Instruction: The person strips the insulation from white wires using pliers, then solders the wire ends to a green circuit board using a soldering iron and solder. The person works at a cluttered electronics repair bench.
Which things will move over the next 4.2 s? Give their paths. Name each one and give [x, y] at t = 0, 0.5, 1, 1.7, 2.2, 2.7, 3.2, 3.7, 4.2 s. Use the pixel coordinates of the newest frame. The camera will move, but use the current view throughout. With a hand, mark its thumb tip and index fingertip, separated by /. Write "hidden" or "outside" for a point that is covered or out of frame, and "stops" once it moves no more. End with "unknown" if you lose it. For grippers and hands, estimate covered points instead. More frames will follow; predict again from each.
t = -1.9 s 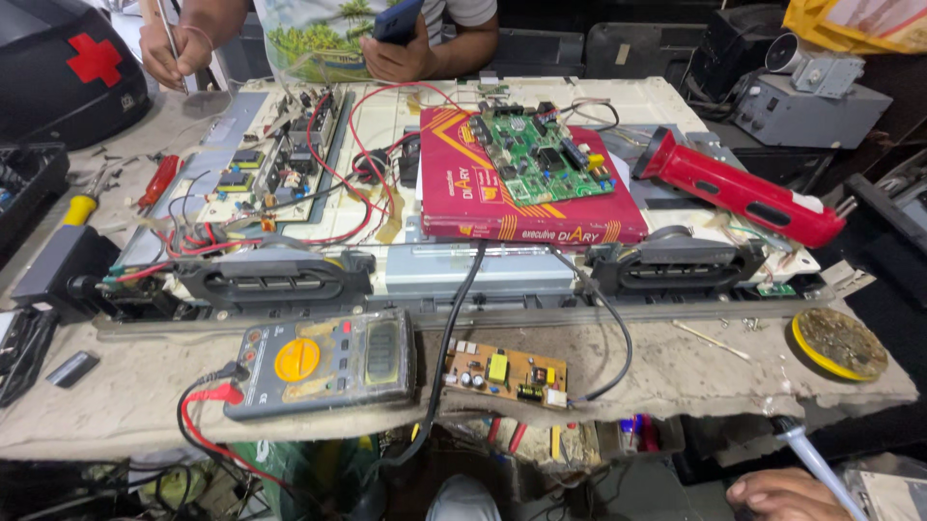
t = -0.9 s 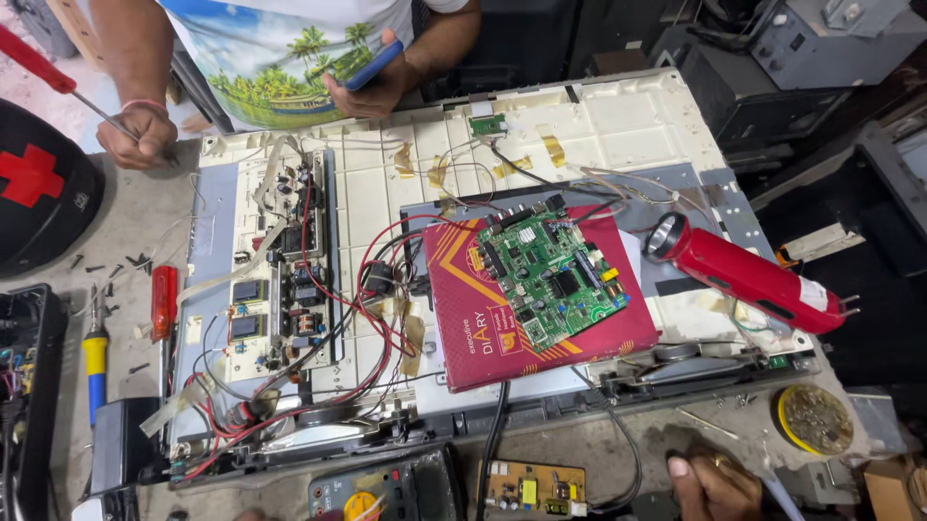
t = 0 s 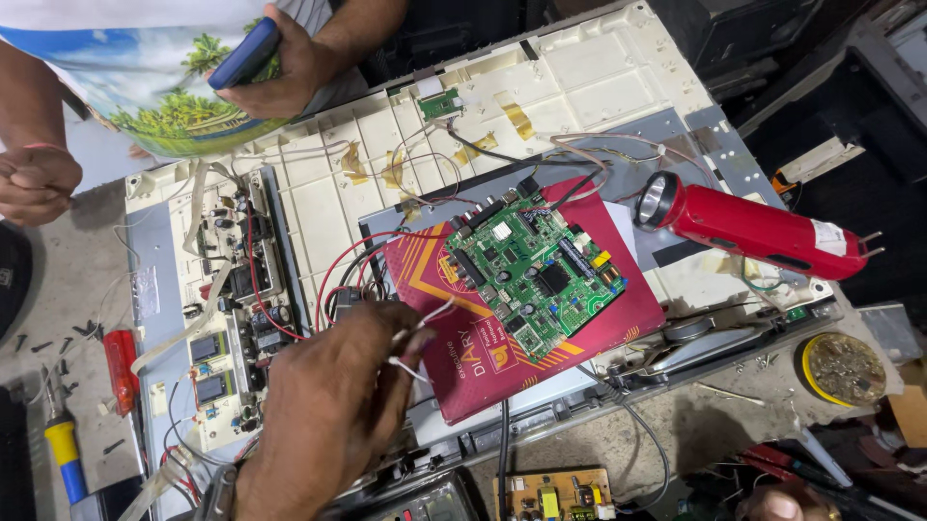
green circuit board with black backing sheet: [535, 272] [533, 270] [536, 254] [558, 233] [553, 225] [553, 232] [551, 238] stops
white two-core wire: [410, 347] [457, 295] [494, 227] [548, 125] [541, 134] [534, 147] [524, 151] [514, 155] [509, 161]
left hand: [415, 360]/[411, 323] [438, 307]/[449, 283] [460, 284]/[474, 267] [521, 153]/[532, 119] [513, 158]/[527, 126] [518, 165]/[530, 134] [516, 171]/[524, 142] [517, 172]/[519, 148] [520, 181]/[516, 153]
right hand: [750, 446]/[756, 453] [615, 316]/[630, 277] [600, 276]/[602, 243] [620, 254]/[650, 208] [565, 248]/[604, 194] [599, 252]/[584, 215] [588, 275]/[593, 240] [581, 244]/[617, 218] [590, 257]/[607, 228]

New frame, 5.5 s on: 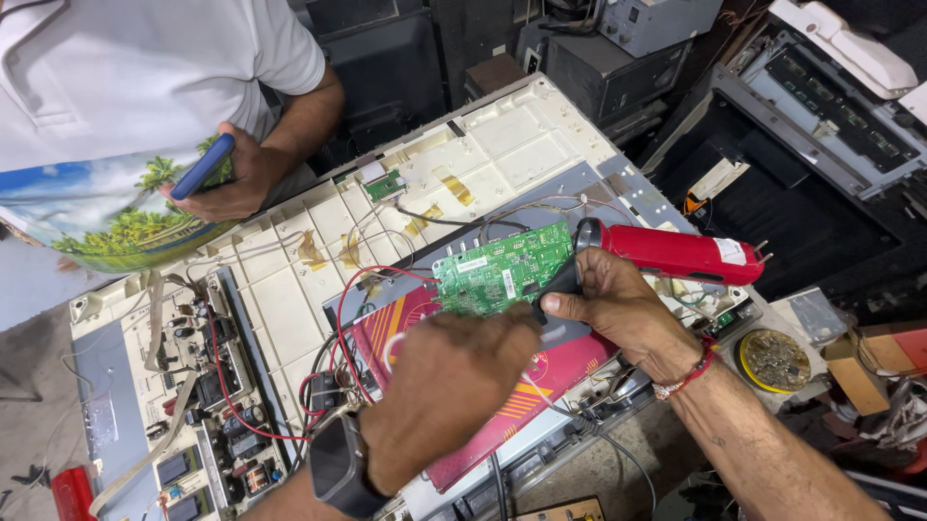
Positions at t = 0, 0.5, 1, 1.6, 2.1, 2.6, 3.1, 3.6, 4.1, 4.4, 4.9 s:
green circuit board with black backing sheet: [507, 278] [507, 287] [508, 286] [504, 288] [500, 290] [501, 299] [500, 300] [499, 300] [509, 296] [513, 295] [516, 301]
white two-core wire: [533, 385] [540, 402] [544, 399] [551, 402] [413, 396] [416, 399] [417, 396] [419, 390] [405, 408] [460, 417] [383, 380]
left hand: [506, 347]/[517, 322] [513, 381]/[526, 340] [523, 400]/[518, 353] [504, 397]/[519, 354] [515, 406]/[521, 351] [509, 409]/[526, 350] [501, 418]/[525, 354] [512, 414]/[527, 353] [510, 405]/[523, 351] [468, 400]/[456, 352] [428, 383]/[395, 355]
right hand: [546, 302]/[556, 285] [544, 303]/[546, 277] [544, 305]/[548, 283] [543, 285]/[540, 275] [540, 281]/[545, 284] [544, 284]/[542, 267] [542, 276]/[538, 259] [540, 276]/[537, 261] [546, 255]/[559, 270] [556, 295]/[561, 249] [560, 312]/[567, 258]

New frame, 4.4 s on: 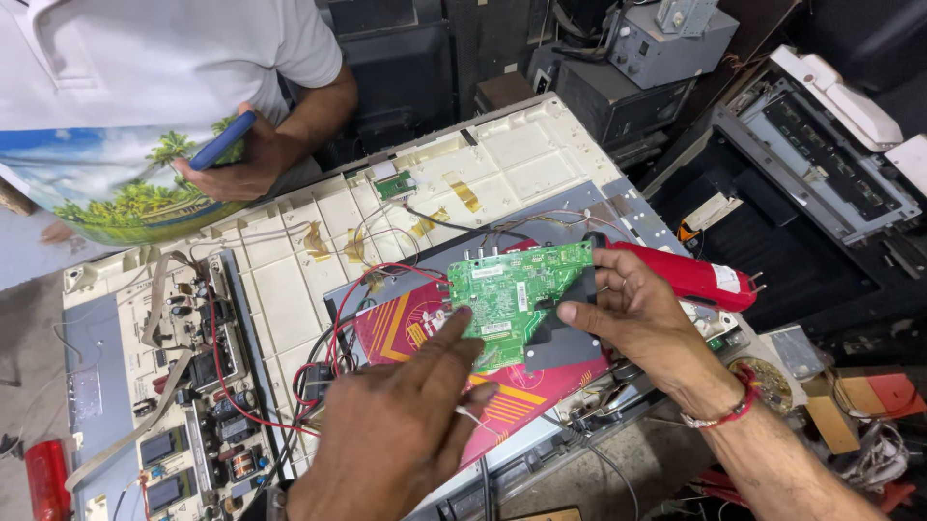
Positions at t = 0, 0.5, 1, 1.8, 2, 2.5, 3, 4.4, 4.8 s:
green circuit board with black backing sheet: [521, 304] [524, 310] [526, 318] [529, 320] [531, 318] [530, 316] [528, 316] [526, 318] [539, 319]
white two-core wire: [469, 415] [394, 374] [366, 370] [380, 370] [387, 377] [398, 378] [415, 391] [425, 389] [419, 378]
left hand: [478, 400]/[469, 351] [438, 380]/[407, 351] [382, 367]/[370, 334] [386, 378]/[379, 359] [395, 376]/[388, 367] [402, 393]/[398, 364] [412, 402]/[425, 365] [422, 396]/[433, 365] [420, 393]/[424, 402]
right hand: [565, 306]/[571, 264] [568, 323]/[576, 272] [566, 347]/[584, 294] [567, 348]/[585, 297] [569, 348]/[586, 295] [570, 346]/[586, 297] [569, 343]/[584, 296] [569, 350]/[586, 294] [576, 357]/[612, 300]

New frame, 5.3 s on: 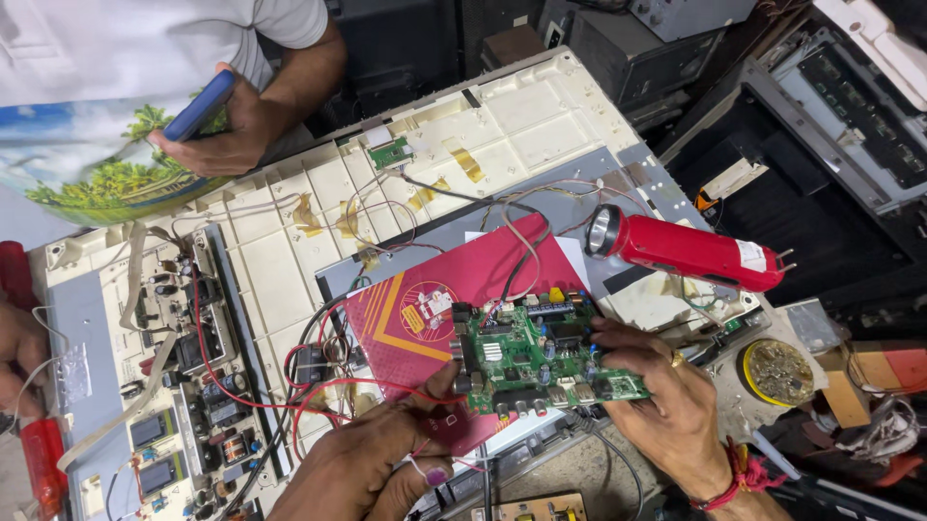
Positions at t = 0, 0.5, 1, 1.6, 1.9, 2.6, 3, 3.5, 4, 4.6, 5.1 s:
green circuit board with black backing sheet: [539, 356] [541, 361] [543, 362] [542, 361] [533, 355] [548, 348] [542, 345] [545, 343] [547, 341] [530, 335] [527, 285]
white two-core wire: [427, 462] [445, 489] [450, 494] outside outside outside hidden hidden hidden [390, 449] [415, 352]
left hand: [434, 472]/[427, 454] [444, 501]/[429, 474] [443, 511]/[430, 486] [453, 515]/[475, 443] [468, 495]/[472, 423] [481, 503]/[481, 469] [466, 467]/[466, 428] [478, 473]/[478, 437] [481, 491]/[492, 457] [403, 459]/[400, 458] [429, 361]/[419, 344]
right hand: [597, 386]/[609, 359] [607, 392]/[609, 366] [602, 390]/[611, 367] [594, 364]/[606, 367] [582, 360]/[604, 359] [573, 346]/[619, 323] [580, 342]/[611, 294] [578, 342]/[607, 287] [584, 345]/[610, 291] [587, 335]/[604, 324] [571, 274]/[567, 291]

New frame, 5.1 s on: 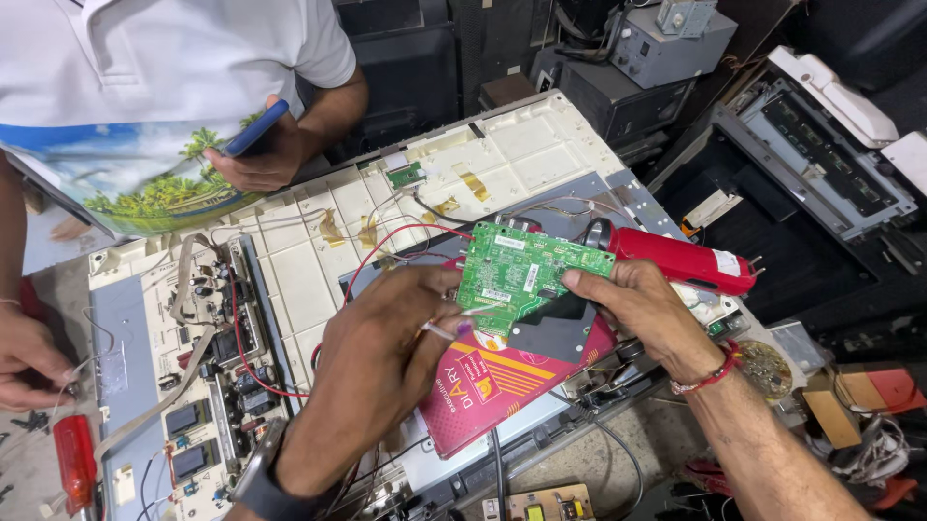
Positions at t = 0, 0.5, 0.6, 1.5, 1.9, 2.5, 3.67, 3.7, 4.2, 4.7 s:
green circuit board with black backing sheet: [533, 289] [546, 289] [547, 290] [534, 292] [534, 292] [520, 298] hidden hidden [521, 289] [514, 316]
white two-core wire: [446, 323] [494, 280] [495, 281] [486, 321] [452, 312] [477, 393] outside outside outside hidden
left hand: [458, 329]/[450, 317] [500, 290]/[493, 278] [500, 291]/[496, 279] [477, 331]/[483, 316] [472, 309]/[473, 305] [465, 392]/[472, 378] outside outside outside unknown
right hand: [572, 278]/[568, 295] [591, 282]/[572, 279] [588, 285]/[572, 289] [584, 298]/[580, 317] [584, 294]/[583, 316] [578, 288]/[572, 310] unknown

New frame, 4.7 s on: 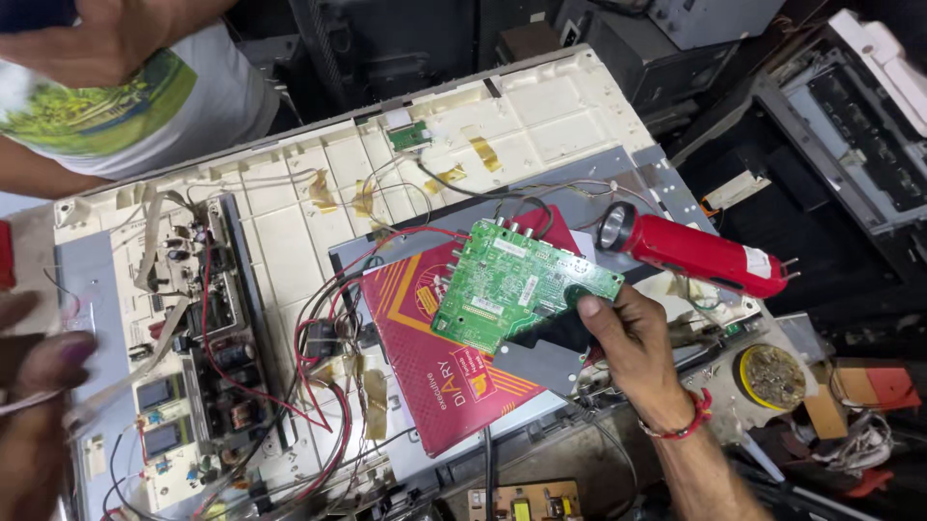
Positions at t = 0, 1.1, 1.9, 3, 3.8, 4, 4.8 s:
green circuit board with black backing sheet: [524, 297] [544, 293] [533, 329] [533, 332] [527, 327] [527, 325] [558, 307]
white two-core wire: hidden [508, 300] [497, 310] [476, 299] [471, 296] [472, 294] [493, 353]
right hand: [590, 303]/[576, 299] [587, 318]/[573, 290] [590, 316]/[587, 287] [582, 347]/[590, 284] [575, 340]/[589, 276] [573, 338]/[587, 276] [580, 350]/[615, 285]

